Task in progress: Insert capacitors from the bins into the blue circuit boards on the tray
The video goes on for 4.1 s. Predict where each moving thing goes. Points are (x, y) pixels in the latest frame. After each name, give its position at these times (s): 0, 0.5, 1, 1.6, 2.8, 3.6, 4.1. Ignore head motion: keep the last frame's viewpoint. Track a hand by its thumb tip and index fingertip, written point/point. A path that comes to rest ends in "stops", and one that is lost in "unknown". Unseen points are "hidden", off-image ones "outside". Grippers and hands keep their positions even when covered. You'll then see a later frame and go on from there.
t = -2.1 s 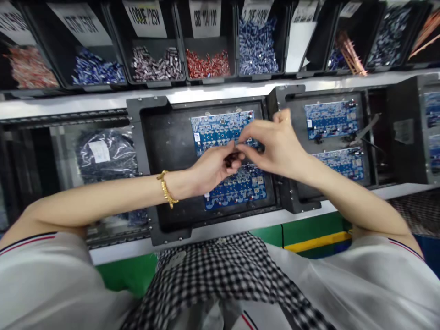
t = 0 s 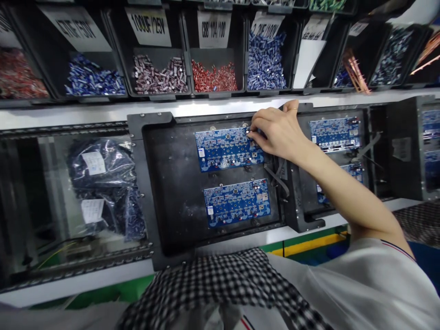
right hand: (250, 132)/(251, 132) (264, 63)/(264, 67) unknown

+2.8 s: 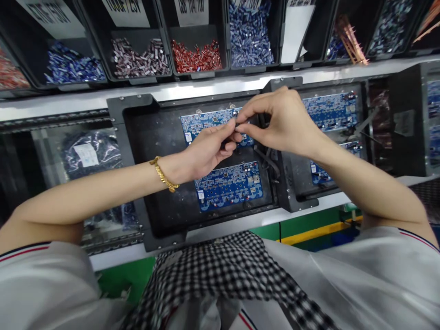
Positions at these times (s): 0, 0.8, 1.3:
left hand: (235, 121)/(240, 132) (237, 177)/(243, 175) (237, 170)/(240, 175)
right hand: (239, 127)/(237, 131) (256, 161)/(253, 169) (248, 172)/(243, 173)

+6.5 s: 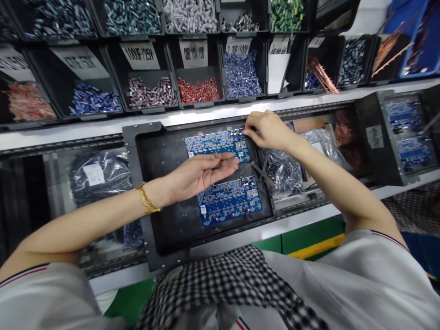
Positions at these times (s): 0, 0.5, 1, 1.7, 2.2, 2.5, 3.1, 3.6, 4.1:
black tray with two blue circuit boards: hidden hidden hidden hidden hidden (54, 225) (193, 187) stops
left hand: (219, 162)/(232, 155) (224, 162)/(231, 166) (221, 157)/(230, 165) unknown
right hand: (245, 132)/(246, 134) (245, 131)/(246, 134) (245, 132)/(245, 133) (262, 185)/(260, 185) (259, 181)/(258, 183) (257, 185)/(256, 187) (230, 179)/(216, 158) (260, 193)/(262, 194) (254, 212)/(255, 214)

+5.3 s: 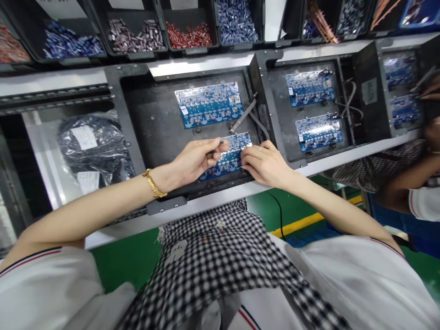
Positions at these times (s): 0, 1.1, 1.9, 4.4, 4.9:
left hand: (220, 141)/(226, 145) (238, 147)/(244, 148) (234, 136)/(239, 143) unknown
right hand: (243, 164)/(243, 166) (254, 133)/(255, 139) (253, 134)/(255, 139) (184, 112)/(187, 115) (196, 114)/(196, 117)

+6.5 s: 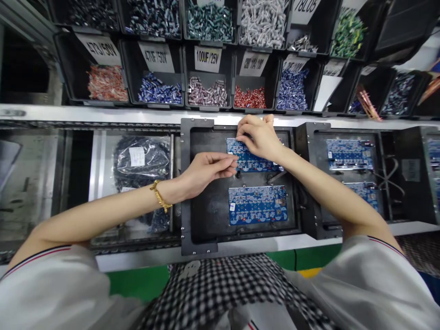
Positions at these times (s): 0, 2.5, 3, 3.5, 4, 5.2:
handful of blue capacitors: hidden (177, 95) (237, 177) (244, 219) (237, 210) (231, 221)
left hand: (235, 162)/(239, 160) (178, 71)/(198, 68) (241, 173)/(247, 174) (252, 209)/(254, 223) (241, 204)/(250, 206) (239, 207)/(244, 222)
right hand: (238, 136)/(240, 140) (248, 221)/(248, 222) (248, 220)/(248, 222) (257, 214)/(256, 212) (251, 218)/(247, 219) (248, 218)/(248, 218)

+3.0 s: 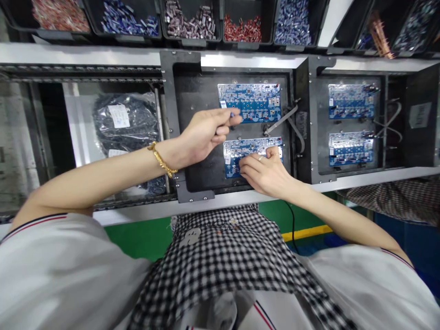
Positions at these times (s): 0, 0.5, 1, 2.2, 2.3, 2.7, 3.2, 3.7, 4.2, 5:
handful of blue capacitors: (228, 119) (237, 158) (231, 157) (225, 169) (226, 169) (226, 167) (235, 167) (242, 163) (242, 166) (255, 165)
left hand: (233, 113)/(240, 113) (246, 148)/(247, 160) (234, 151)/(243, 150) (233, 155)/(238, 167) (232, 156)/(238, 166) (232, 154)/(238, 163) (242, 155)/(244, 168) (251, 153)/(253, 165) (247, 154)/(253, 168) (265, 155)/(266, 167)
right hand: (243, 170)/(243, 174) (251, 150)/(249, 152) (246, 167)/(242, 170) (243, 168)/(243, 170) (244, 168)/(241, 170) (244, 167)/(242, 169) (247, 163)/(247, 161) (261, 165)/(258, 168) (258, 167)/(259, 171) (276, 164)/(274, 166)

